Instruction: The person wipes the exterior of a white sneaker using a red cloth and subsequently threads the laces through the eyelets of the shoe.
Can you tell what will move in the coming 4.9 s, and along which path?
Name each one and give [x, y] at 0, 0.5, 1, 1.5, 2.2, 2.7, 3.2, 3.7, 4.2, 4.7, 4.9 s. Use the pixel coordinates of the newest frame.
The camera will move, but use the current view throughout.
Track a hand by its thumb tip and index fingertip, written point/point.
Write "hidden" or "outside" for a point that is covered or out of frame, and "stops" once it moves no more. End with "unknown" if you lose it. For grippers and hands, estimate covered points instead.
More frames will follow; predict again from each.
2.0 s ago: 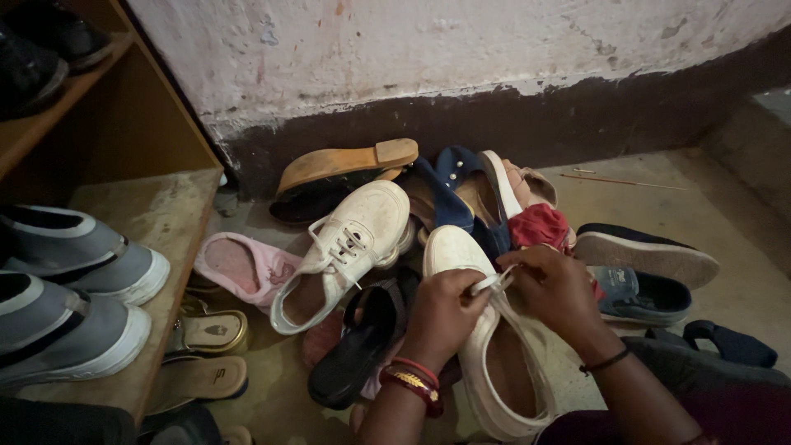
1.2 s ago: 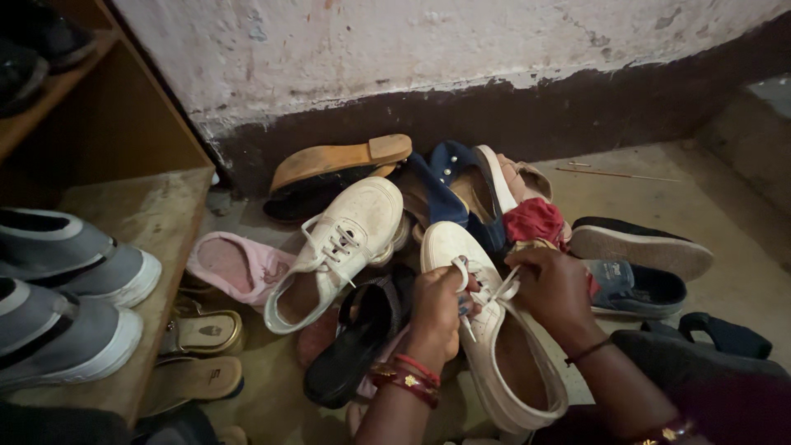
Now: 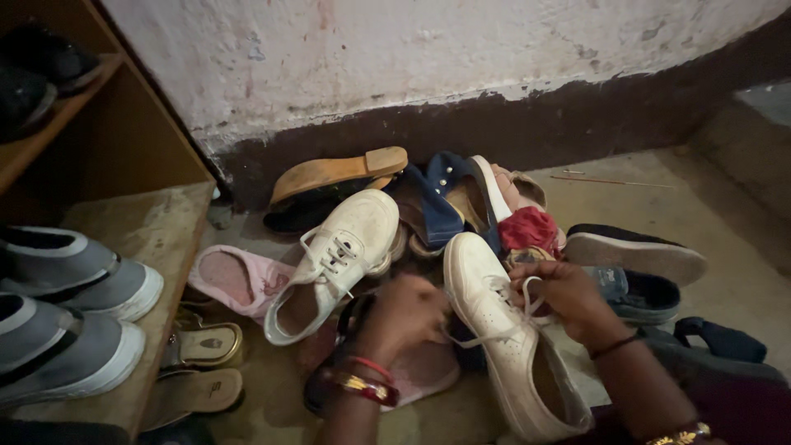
white lace-up sneaker: [512, 335] [497, 331] [487, 335] [483, 333] [478, 334] [475, 337] [469, 334] stops
left hand: [446, 298]/[438, 312] [492, 313]/[465, 343] [470, 302]/[462, 300] [464, 291]/[463, 289] [463, 294]/[476, 290] [484, 296]/[477, 304] [468, 295]/[474, 296] [462, 294]/[472, 297] [466, 291]/[472, 299] [465, 301]/[464, 294] [470, 304]/[468, 297]
right hand: [528, 283]/[517, 275] [519, 270]/[506, 271] [506, 271]/[493, 272] [511, 266]/[497, 275] [500, 267]/[488, 279] [486, 299]/[473, 285] [473, 303]/[457, 282] [497, 280]/[482, 275] [515, 284]/[495, 294] [498, 354]/[469, 336] [499, 280]/[489, 272]

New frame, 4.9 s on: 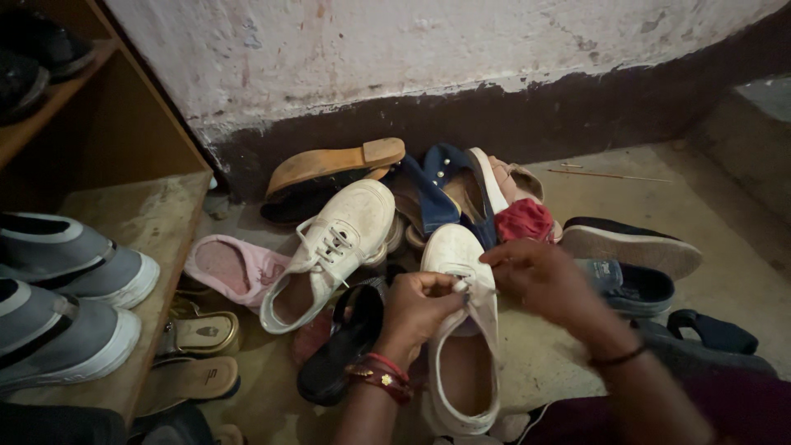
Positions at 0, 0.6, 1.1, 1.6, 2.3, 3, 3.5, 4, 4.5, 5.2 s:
left hand: [466, 295]/[464, 288] [459, 292]/[463, 284] [459, 302]/[467, 282] [455, 300]/[464, 282] [458, 297]/[463, 283] [455, 296]/[462, 279] [455, 294]/[460, 279] [448, 295]/[459, 278] [449, 290]/[453, 287] [462, 310]/[463, 304]
right hand: [496, 271]/[486, 263] [467, 296]/[464, 284] [469, 287]/[461, 286] [470, 286]/[466, 274] [475, 287]/[481, 281] [482, 273]/[483, 263] [484, 275]/[478, 269] [467, 295]/[456, 274] [473, 291]/[468, 289] [475, 287]/[473, 281]

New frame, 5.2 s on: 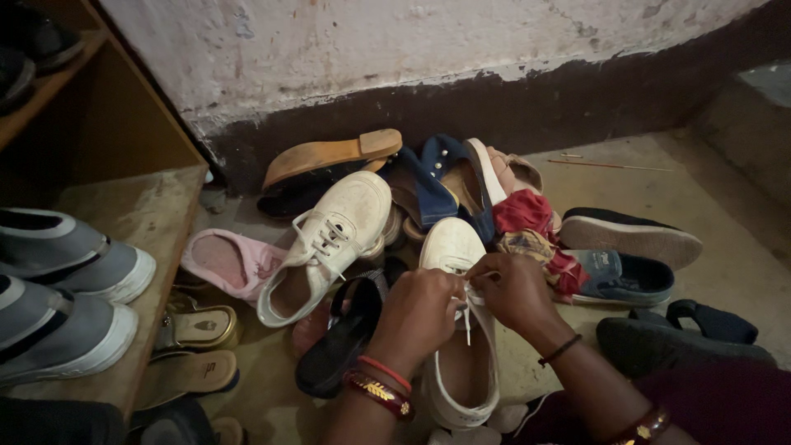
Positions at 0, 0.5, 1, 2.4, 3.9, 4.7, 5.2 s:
white lace-up sneaker: [460, 321] [455, 322] [457, 321] [448, 323] [472, 320] [429, 252] [468, 205]
left hand: [460, 304]/[462, 297] [453, 300]/[457, 294] [444, 282]/[447, 273] [430, 282]/[432, 276] [473, 331]/[425, 261] [420, 275]/[365, 213] [322, 261]/[275, 225]
right hand: [473, 280]/[472, 274] [473, 281]/[471, 275] [456, 306]/[477, 299] [474, 289]/[471, 281] [505, 252]/[494, 268] [455, 320]/[462, 239] [492, 233]/[492, 188]

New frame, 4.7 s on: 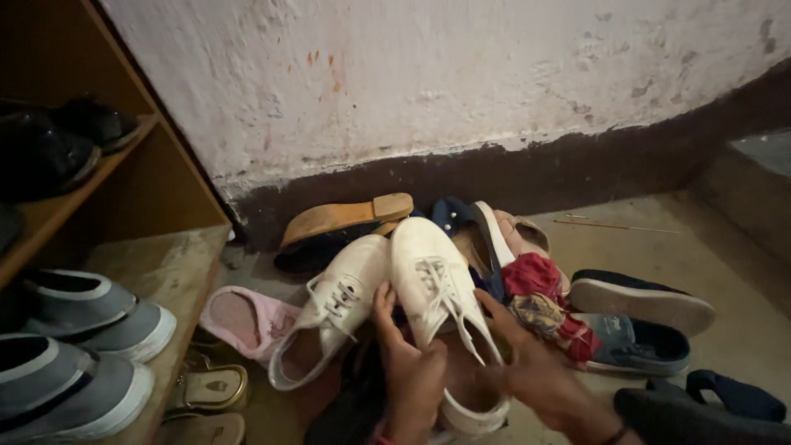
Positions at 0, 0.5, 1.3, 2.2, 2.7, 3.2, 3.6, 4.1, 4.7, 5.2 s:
white lace-up sneaker: [445, 319] [480, 270] [469, 273] [457, 270] stops
white lace-up sneaker with dark eyelets: [334, 309] [343, 307] [370, 303] [399, 332] [397, 334] [397, 333] [406, 350] [418, 349] [401, 354] [403, 366]
left hand: [436, 340]/[385, 280] [343, 322]/[301, 287] [337, 335]/[326, 327] [386, 327]/[380, 311] [381, 320]/[375, 320] [370, 304]/[368, 299] [374, 281]/[379, 273] [392, 306]/[388, 286] [389, 302]/[400, 303] [425, 331]/[418, 337]
right hand: [471, 386]/[476, 303] [505, 296]/[503, 252] [507, 309]/[527, 281] [432, 293]/[414, 278] [453, 276]/[431, 259] [450, 275]/[448, 266] [444, 273]/[429, 270] [448, 257]/[436, 257] [451, 264]/[443, 237] [379, 276]/[367, 270]

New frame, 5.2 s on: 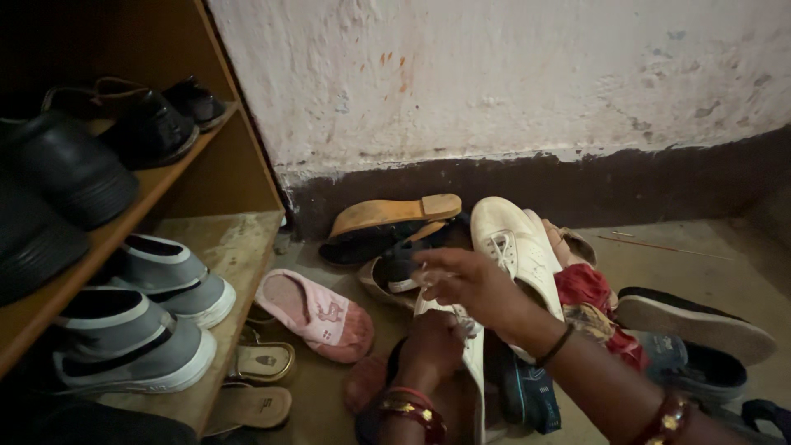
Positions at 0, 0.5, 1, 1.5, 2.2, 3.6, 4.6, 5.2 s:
white lace-up sneaker with dark eyelets: [454, 356] [440, 349] [421, 350] stops
left hand: [468, 326]/[459, 332] [432, 298]/[437, 318] [425, 307]/[429, 316] [418, 313]/[423, 306] [419, 305]/[417, 295] [413, 284]/[421, 284] [377, 279]/[388, 279] [408, 264]/[422, 264]
right hand: [436, 266]/[421, 260] [465, 314]/[461, 308] [466, 311]/[464, 307] [448, 322]/[440, 322] [431, 310]/[423, 311] [460, 303]/[454, 301] [479, 311]/[469, 305] [445, 305]/[437, 303]

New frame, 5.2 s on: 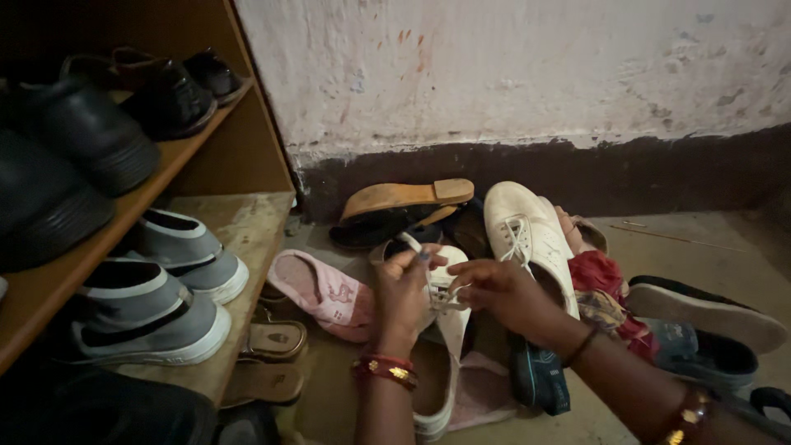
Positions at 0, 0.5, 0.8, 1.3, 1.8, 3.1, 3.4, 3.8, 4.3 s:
left hand: [425, 251]/[438, 250] [442, 285]/[451, 288] [451, 298]/[444, 299] [427, 287]/[435, 288] [435, 291]/[440, 292] [447, 299]/[444, 302] [446, 301]/[448, 294] [444, 299]/[442, 297] [446, 300]/[449, 297]
right hand: [462, 291]/[454, 290] [455, 284]/[448, 287] [453, 283]/[447, 286] [486, 291]/[479, 288] [487, 290]/[482, 289] [480, 295]/[477, 288] [482, 316]/[476, 320] [461, 299]/[446, 288] [454, 299]/[444, 277]

